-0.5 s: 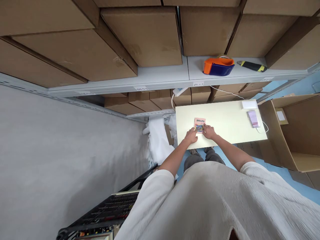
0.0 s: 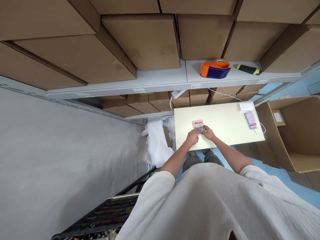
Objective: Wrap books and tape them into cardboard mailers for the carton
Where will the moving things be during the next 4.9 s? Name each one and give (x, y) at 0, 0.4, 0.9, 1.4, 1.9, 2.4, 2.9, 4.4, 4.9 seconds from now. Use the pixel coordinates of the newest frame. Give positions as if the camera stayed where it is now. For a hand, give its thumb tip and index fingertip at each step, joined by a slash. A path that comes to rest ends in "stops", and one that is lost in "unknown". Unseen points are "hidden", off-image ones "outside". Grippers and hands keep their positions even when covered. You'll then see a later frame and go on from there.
small pink book: (198, 127) (198, 127) (199, 127) (193, 128) (193, 128) (195, 128) (193, 125) (182, 117) (181, 116)
left hand: (197, 137)/(200, 130) (198, 138)/(199, 130) (202, 131)/(200, 127) (186, 132)/(188, 127) (190, 135)/(191, 130) (193, 134)/(193, 129) unknown
right hand: (202, 131)/(202, 125) (202, 129)/(202, 125) (204, 124)/(202, 124) (197, 130)/(196, 128) (197, 132)/(196, 129) (198, 132)/(198, 129) (196, 129)/(193, 128) (190, 133)/(186, 124) (189, 130)/(185, 124)

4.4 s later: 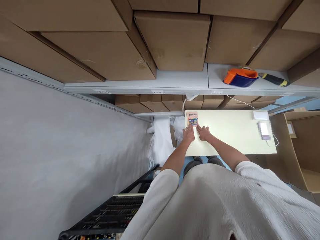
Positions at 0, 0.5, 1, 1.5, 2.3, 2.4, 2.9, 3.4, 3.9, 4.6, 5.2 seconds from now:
orange and blue tape dispenser: (241, 77) (241, 77) (241, 77) (238, 79) (251, 133) (251, 134) (252, 134) (256, 136) stops
left hand: (195, 136)/(193, 125) (194, 136)/(192, 124) (194, 143)/(195, 130) (207, 141)/(206, 130) (225, 145)/(225, 139) (226, 146)/(226, 140) (224, 147)/(225, 142) (220, 146)/(221, 139) (191, 156)/(189, 148) (170, 162)/(166, 157) (171, 157)/(168, 154)
right hand: (199, 137)/(195, 127) (200, 134)/(195, 127) (231, 120)/(231, 111) (244, 86)/(243, 77) (252, 139)/(251, 136) (253, 140)/(251, 137) (252, 140)/(251, 136) (243, 134)/(240, 130) (203, 142)/(200, 138) (174, 149)/(172, 148) (171, 146)/(171, 145)

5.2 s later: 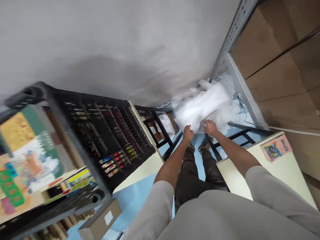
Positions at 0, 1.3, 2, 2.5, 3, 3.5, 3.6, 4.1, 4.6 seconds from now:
white foam wrapping sheet: (201, 125) (201, 123) (218, 118) (240, 147) (237, 160) (236, 161) (236, 161) (235, 159) (235, 159)
left hand: (191, 131)/(191, 124) (190, 121)/(193, 120) (208, 138)/(215, 130) (230, 171)/(238, 162) (234, 186)/(240, 177) (234, 191)/(241, 182) (234, 191)/(240, 182) (243, 173)/(249, 165) (242, 159)/(254, 149)
right hand: (204, 126)/(204, 123) (194, 125)/(194, 117) (228, 130)/(235, 122) (257, 187)/(265, 179) unknown

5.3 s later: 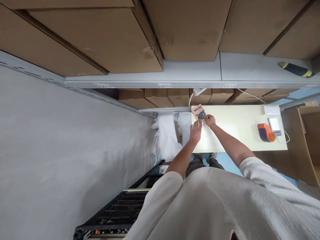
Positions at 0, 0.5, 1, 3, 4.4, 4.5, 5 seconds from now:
small pink book: (199, 113) (223, 129) (222, 135) (222, 135) (219, 132) (217, 132) (215, 135)
left hand: (199, 132)/(201, 122) (211, 141)/(212, 134) (219, 145)/(220, 136) (216, 142)/(217, 133) (217, 134)/(217, 134) (215, 134)/(215, 134) (209, 137)/(207, 131)
right hand: (205, 118)/(204, 119) (226, 133)/(225, 134) (233, 140)/(233, 138) (219, 141)/(218, 135) (222, 129)/(219, 134) (221, 129)/(218, 134) (219, 133)/(217, 135)

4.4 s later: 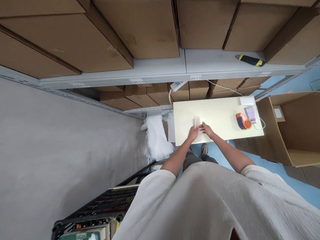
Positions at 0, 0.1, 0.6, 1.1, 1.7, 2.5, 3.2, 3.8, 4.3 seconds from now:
small pink book: (198, 124) (196, 124) (195, 128) (199, 126) (193, 127) (198, 123) (189, 125) (186, 122) (179, 112)
white foam wrapping sheet: (194, 127) (193, 127) (194, 129) (198, 129) (193, 128) (198, 125) (189, 126) (187, 123) (179, 114)
left hand: (197, 127)/(198, 127) (196, 127)/(197, 127) (191, 131)/(189, 126) (196, 132)/(197, 127) (189, 127)/(187, 124) (199, 131)/(197, 126) (186, 128)/(184, 125) (185, 130)/(184, 125) (181, 124)/(181, 119)
right hand: (201, 121)/(199, 127) (200, 121)/(198, 127) (199, 126)/(198, 128) (205, 127)/(205, 125) (199, 127)/(199, 126) (204, 125)/(204, 124) (197, 128)/(196, 127) (193, 127)/(193, 125) (186, 117)/(186, 116)

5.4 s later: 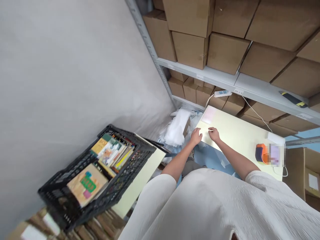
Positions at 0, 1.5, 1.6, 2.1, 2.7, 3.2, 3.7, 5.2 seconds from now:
flat cardboard mailer with white labels: hidden outside outside outside outside (144, 166) (215, 137) (229, 130)
left hand: (201, 134)/(202, 129) outside outside outside outside (154, 192)/(157, 180) (210, 156)/(214, 150) (223, 140)/(222, 137)
right hand: (210, 132)/(208, 129) outside outside outside outside/(83, 230) (179, 172)/(176, 163) (232, 155)/(230, 149) (238, 132)/(236, 128)

